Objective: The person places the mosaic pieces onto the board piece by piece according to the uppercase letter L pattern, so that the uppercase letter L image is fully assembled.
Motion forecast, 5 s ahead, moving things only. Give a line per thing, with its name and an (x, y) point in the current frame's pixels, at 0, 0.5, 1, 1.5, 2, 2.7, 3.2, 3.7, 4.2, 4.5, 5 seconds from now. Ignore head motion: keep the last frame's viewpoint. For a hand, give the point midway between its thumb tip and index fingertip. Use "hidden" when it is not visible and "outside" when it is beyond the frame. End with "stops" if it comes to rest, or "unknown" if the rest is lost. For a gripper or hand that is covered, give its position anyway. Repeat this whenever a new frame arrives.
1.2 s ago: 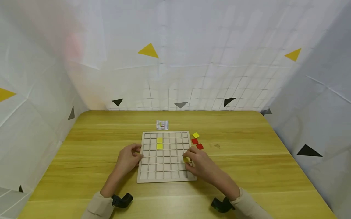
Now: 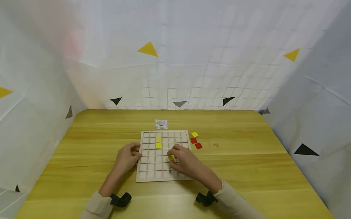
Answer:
yellow square mosaic tile: (171, 158) (165, 155) (162, 154) (159, 153) stops
right hand: (172, 159) (166, 156) (162, 155) (160, 154) (160, 154) (161, 153) (174, 153) (187, 156) (196, 157) (200, 156) (207, 153)

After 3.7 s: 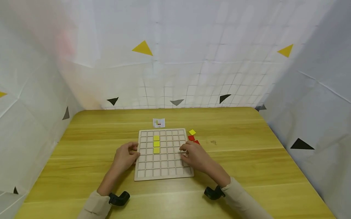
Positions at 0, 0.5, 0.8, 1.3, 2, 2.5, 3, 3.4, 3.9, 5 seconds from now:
right hand: (184, 154) (194, 154) (198, 154) (204, 151) (206, 143) (204, 137) (202, 134) (198, 132) stops

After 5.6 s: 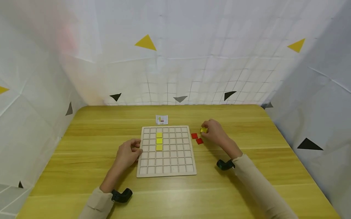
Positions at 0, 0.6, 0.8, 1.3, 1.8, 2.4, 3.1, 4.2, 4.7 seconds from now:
yellow square mosaic tile: (203, 130) (208, 134) (209, 137) (210, 143) (207, 147) (200, 153) (189, 157) (177, 158) (172, 158)
right hand: (205, 130) (210, 135) (211, 137) (212, 143) (208, 148) (202, 154) (190, 159) (178, 160) (173, 159)

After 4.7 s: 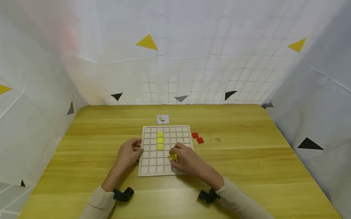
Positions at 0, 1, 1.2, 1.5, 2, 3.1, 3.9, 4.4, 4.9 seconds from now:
yellow square mosaic tile: (173, 157) (163, 156) (162, 155) stops
right hand: (174, 158) (164, 157) (162, 156) (161, 155) (161, 154) (171, 152) (184, 151) (194, 147) (201, 144)

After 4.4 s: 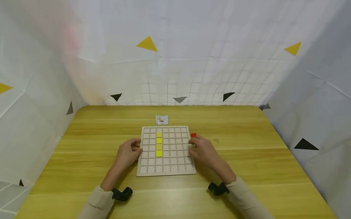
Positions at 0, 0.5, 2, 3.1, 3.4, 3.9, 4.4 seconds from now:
right hand: (193, 147) (200, 144) (201, 139) (204, 135) (203, 137) (202, 138) (200, 142)

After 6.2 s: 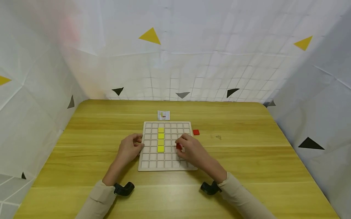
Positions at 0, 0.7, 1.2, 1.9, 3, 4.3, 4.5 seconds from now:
red square mosaic tile: (179, 146) (172, 148) (170, 149) stops
right hand: (180, 147) (173, 149) (171, 150) (169, 151) (178, 150) (198, 142) (199, 140)

